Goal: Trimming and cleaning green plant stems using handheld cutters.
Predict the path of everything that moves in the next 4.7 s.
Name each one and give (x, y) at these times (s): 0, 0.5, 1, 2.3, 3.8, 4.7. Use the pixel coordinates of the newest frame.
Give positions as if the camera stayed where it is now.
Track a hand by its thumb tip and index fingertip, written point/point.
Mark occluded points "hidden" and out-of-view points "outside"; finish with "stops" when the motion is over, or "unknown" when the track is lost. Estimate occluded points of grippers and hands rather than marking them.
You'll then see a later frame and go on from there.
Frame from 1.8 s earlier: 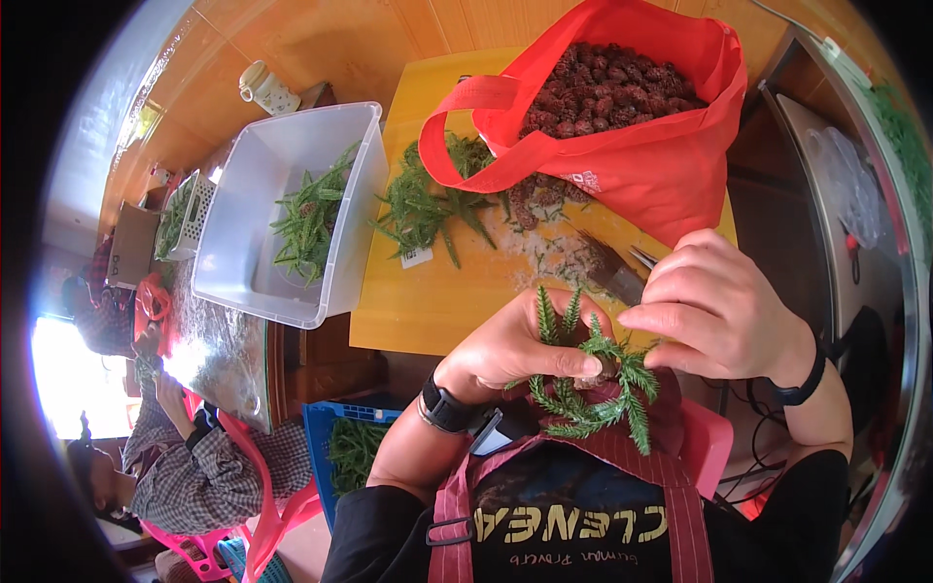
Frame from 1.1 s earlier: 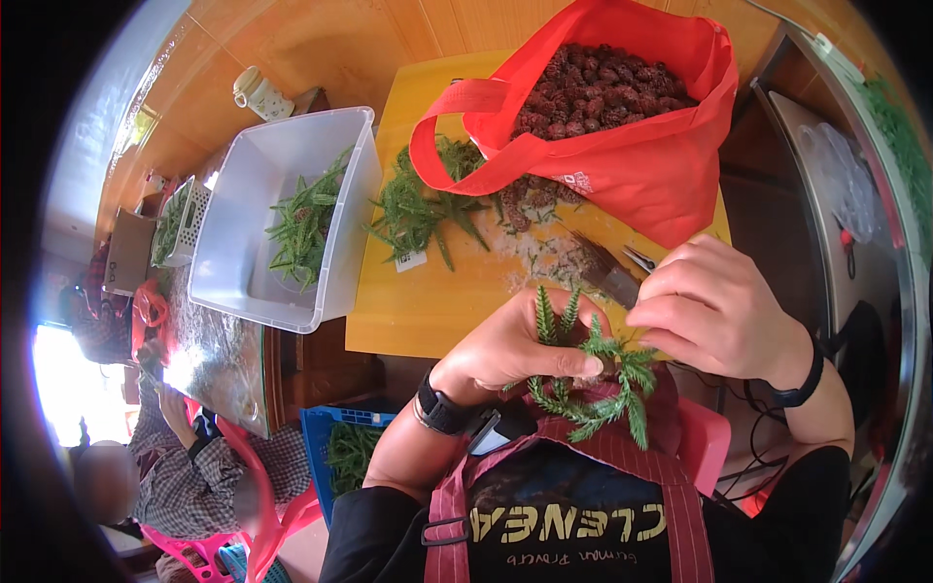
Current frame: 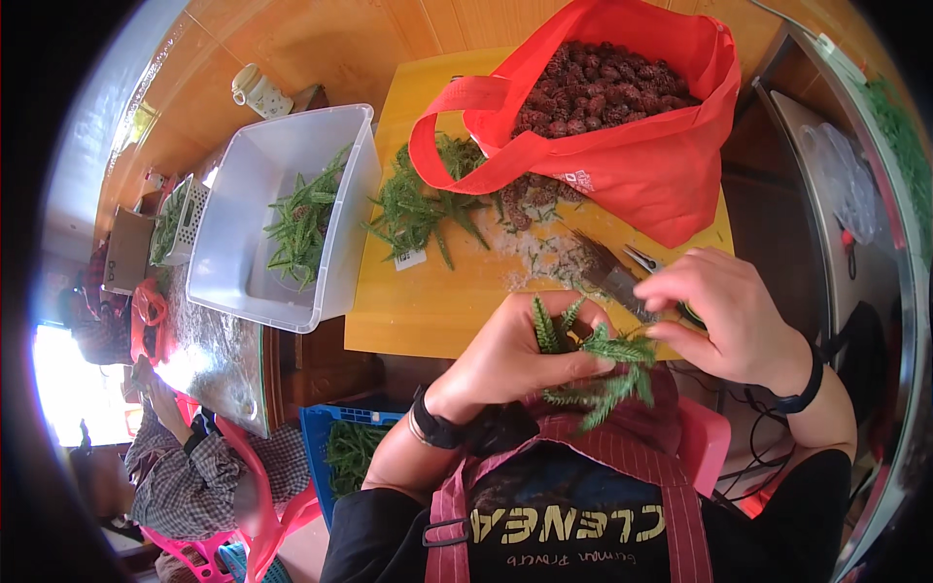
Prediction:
green fir sprig with pine cone: (596, 359) (600, 346) (613, 333) (592, 347) (587, 356) (584, 342)
yellow and black needle-nose pliers: (665, 287) (665, 287) (665, 287) (668, 278) (674, 308) (683, 297)
left hand: (597, 364)/(605, 334) (592, 353)/(605, 323) (592, 356)/(609, 329) (591, 341)/(590, 313) (577, 339)/(593, 307) (582, 341)/(587, 304)
right hand: (658, 322)/(662, 303) (662, 323)/(665, 309) (658, 320)/(664, 305) (684, 308)/(684, 268) (682, 335)/(699, 327) (694, 330)/(703, 312)

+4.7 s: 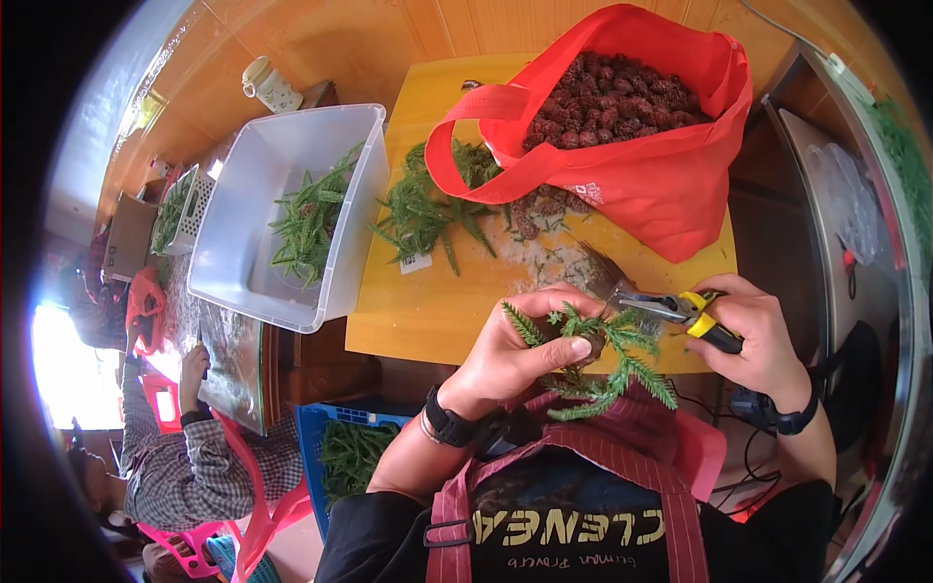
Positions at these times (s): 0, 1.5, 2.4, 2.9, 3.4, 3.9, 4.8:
green fir sprig with pine cone: (590, 354) (592, 377) (590, 336) (593, 338) (590, 333) (586, 332) (582, 349)
yellow and black needle-nose pliers: (688, 313) (687, 323) (699, 305) (689, 318) (687, 321) (686, 350) (705, 330)
left hand: (590, 353)/(595, 317) (584, 370)/(594, 338) (591, 346)/(593, 312) (590, 336)/(592, 311) (589, 333)/(592, 310) (591, 339)/(595, 322) (582, 349)/(578, 328)
right hand: (697, 346)/(707, 329) (705, 347)/(710, 337) (721, 335)/(731, 320) (713, 343)/(728, 333) (713, 344)/(733, 335) (717, 379)/(733, 373) (719, 390)/(729, 367)

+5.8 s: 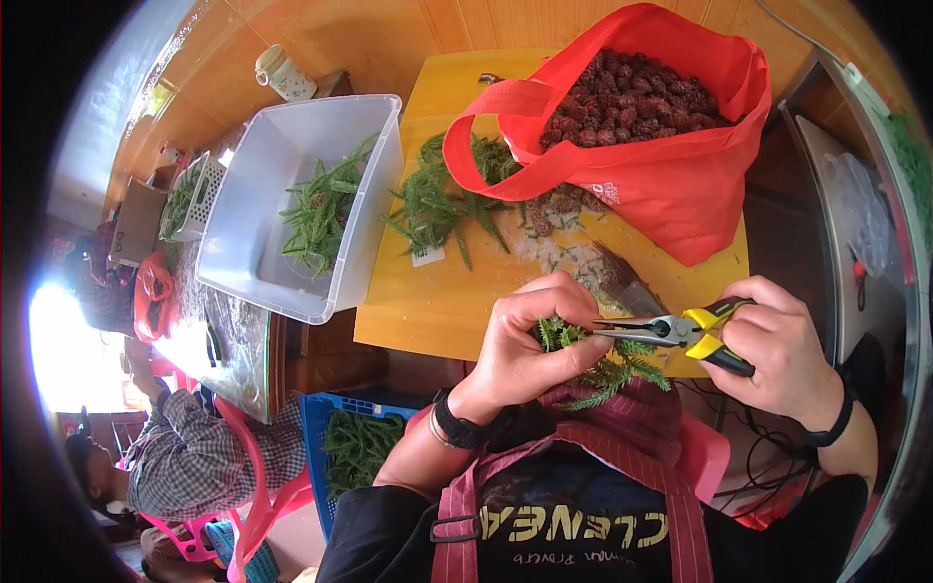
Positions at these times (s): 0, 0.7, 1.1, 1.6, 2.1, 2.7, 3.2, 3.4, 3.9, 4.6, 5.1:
green fir sprig with pine cone: (604, 363) (605, 368) (603, 366) (607, 366) (600, 381) (603, 379) (609, 383) (610, 383) (610, 365) (601, 317) (587, 304)
yellow and black needle-nose pliers: (685, 331) (684, 340) (684, 336) (689, 328) (684, 336) (684, 336) (684, 341) (686, 343) (686, 329) (705, 297) (732, 305)
left hand: (600, 347)/(589, 338) (605, 350)/(583, 348) (605, 347)/(578, 345) (604, 348)/(592, 337) (605, 355)/(600, 345) (606, 380)/(601, 348) (608, 381)/(603, 357) (608, 373)/(605, 353) (602, 367)/(603, 328) (583, 311)/(581, 297) (555, 292)/(557, 269)
right hand: (712, 360)/(731, 343) (712, 370)/(728, 354) (708, 369)/(727, 350) (712, 361)/(725, 342) (711, 361)/(729, 347) (709, 355)/(727, 336) (709, 362)/(725, 341) (710, 362)/(730, 343) (709, 355)/(730, 339) (712, 327)/(725, 321) (689, 322)/(698, 301)

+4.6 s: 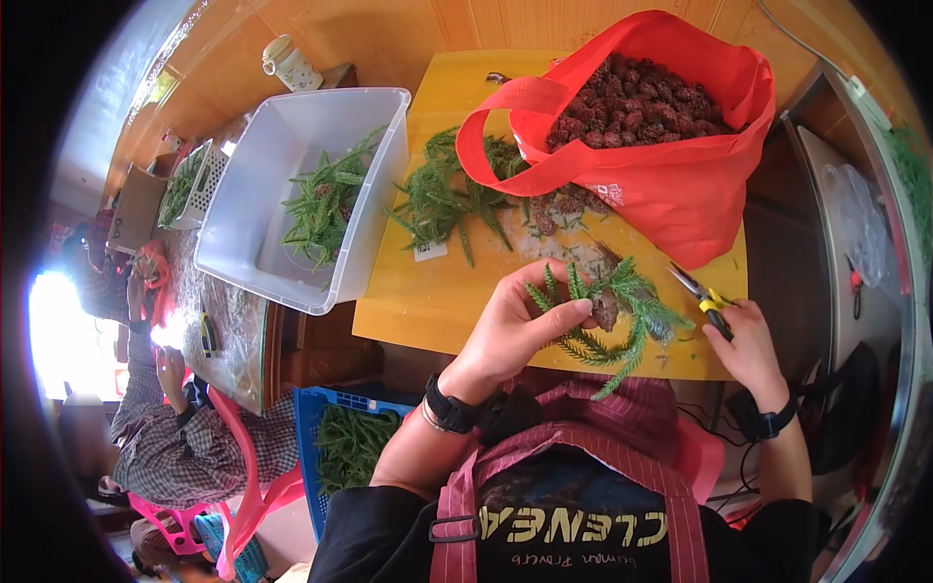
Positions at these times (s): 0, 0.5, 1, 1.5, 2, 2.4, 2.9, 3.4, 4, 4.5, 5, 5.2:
green fir sprig with pine cone: (604, 315) (589, 302) (266, 204) (304, 251) stops
yellow and black needle-nose pliers: (706, 299) (738, 301) stops
small brown pine cone: hidden hidden hidden hidden (551, 240) (550, 252) (607, 289) (615, 298) (616, 294) (617, 296) (617, 306) (622, 317)
thin piece of wire: hidden hidden hidden hidden hidden (620, 229) (658, 279) (652, 291) (650, 292) stops
left hand: (588, 307)/(585, 294) (560, 288)/(562, 266) (250, 220)/(219, 209) (557, 225)/(558, 207) (548, 245)/(545, 230) (555, 270)/(558, 231) (623, 323)/(603, 265) (639, 337)/(601, 276) (616, 323)/(613, 265) (590, 292)/(614, 268) (588, 306)/(616, 279) (597, 311)/(621, 291)
right hand: (710, 330)/(723, 324) (689, 323)/(699, 303) (654, 306)/(663, 286) (679, 279)/(677, 273) (592, 237)/(599, 235) (624, 219)/(625, 218) (674, 278)/(686, 270) (668, 294)/(679, 282) (659, 298)/(674, 293) (651, 296)/(667, 293) (647, 291)/(662, 285) (654, 293)/(666, 281)

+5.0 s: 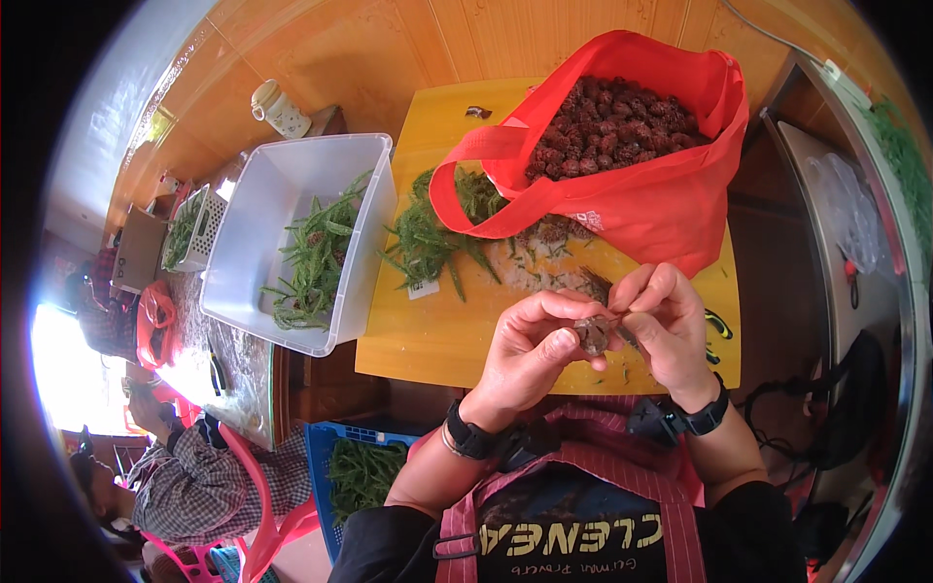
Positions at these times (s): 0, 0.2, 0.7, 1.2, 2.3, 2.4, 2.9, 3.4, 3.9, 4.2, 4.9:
yellow and black needle-nose pliers: (707, 324) (707, 324) (707, 324) (707, 324) (707, 324) (707, 324) (707, 324) (707, 324) (707, 324) (676, 307) (665, 343)
small brown pine cone: (592, 337) (598, 347) (594, 373) (594, 379) (591, 346) (591, 348) (591, 357) (592, 355) (576, 329) (570, 323) (572, 337)
thin piece of wire: (618, 318) (619, 322) (610, 346) (625, 346) (607, 320) (607, 319) (599, 334) (602, 331) (583, 310) (574, 304) (581, 318)
left hand: (563, 339)/(590, 310) (573, 344)/(596, 322) (573, 369)/(601, 358) (578, 375)/(600, 359) (585, 356)/(595, 328) (584, 357)/(596, 330) (586, 366)/(600, 339) (588, 363)/(600, 338) (574, 335)/(577, 312) (561, 328)/(568, 302) (557, 335)/(565, 316)
right hand: (624, 318)/(639, 310) (629, 319)/(641, 307) (630, 357)/(621, 337) (615, 376)/(604, 357) (606, 333)/(605, 319) (607, 332)/(603, 318) (599, 351)/(603, 337) (606, 349)/(616, 338) (677, 321)/(675, 283) (695, 340)/(697, 308) (691, 378)/(709, 367)

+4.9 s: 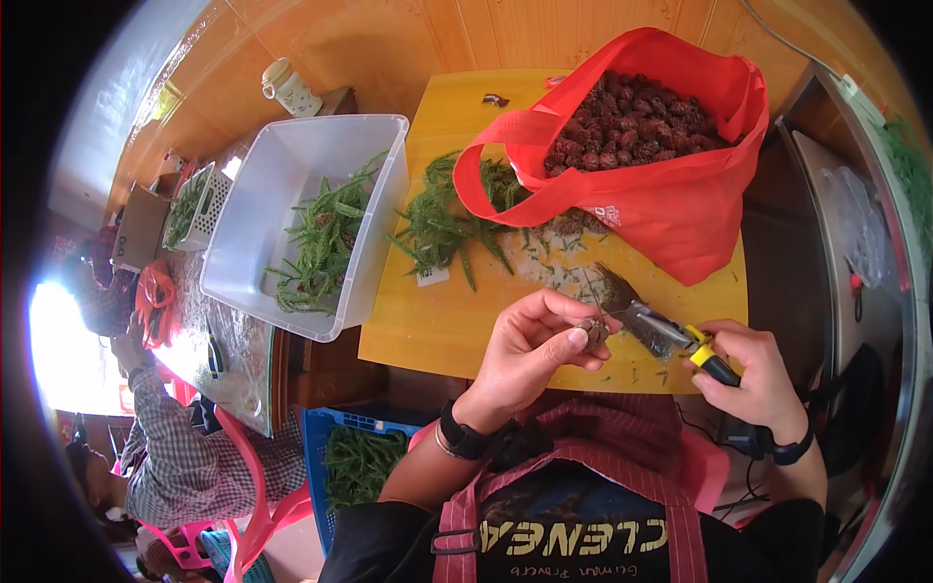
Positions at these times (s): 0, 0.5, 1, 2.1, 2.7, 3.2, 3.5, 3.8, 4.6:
yellow and black needle-nose pliers: (688, 344) (670, 346) (675, 344) (680, 336) (704, 315) (694, 314) stops
small brown pine cone: (590, 334) (597, 340) (597, 326) (597, 318) (540, 281) (569, 302) (579, 307) (596, 326) (628, 314)
thin piece of wire: (601, 315) (602, 321) (606, 308) (606, 297) (550, 262) (579, 289) (594, 294) (612, 316) (654, 298)
left hand: (575, 331)/(583, 311) (583, 340)/(589, 322) (593, 334)/(592, 307) (593, 324)/(594, 303) (546, 295)/(534, 264) (568, 319)/(564, 283) (577, 326)/(573, 290) (598, 341)/(585, 307) (521, 253)/(509, 239)
right hand: (702, 380)/(720, 370) (690, 382)/(714, 367) (695, 371)/(716, 363) (692, 361)/(714, 355) (708, 344)/(729, 340) (704, 349)/(721, 338) (682, 329)/(683, 311) (606, 334)/(603, 306) (631, 318)/(627, 297)

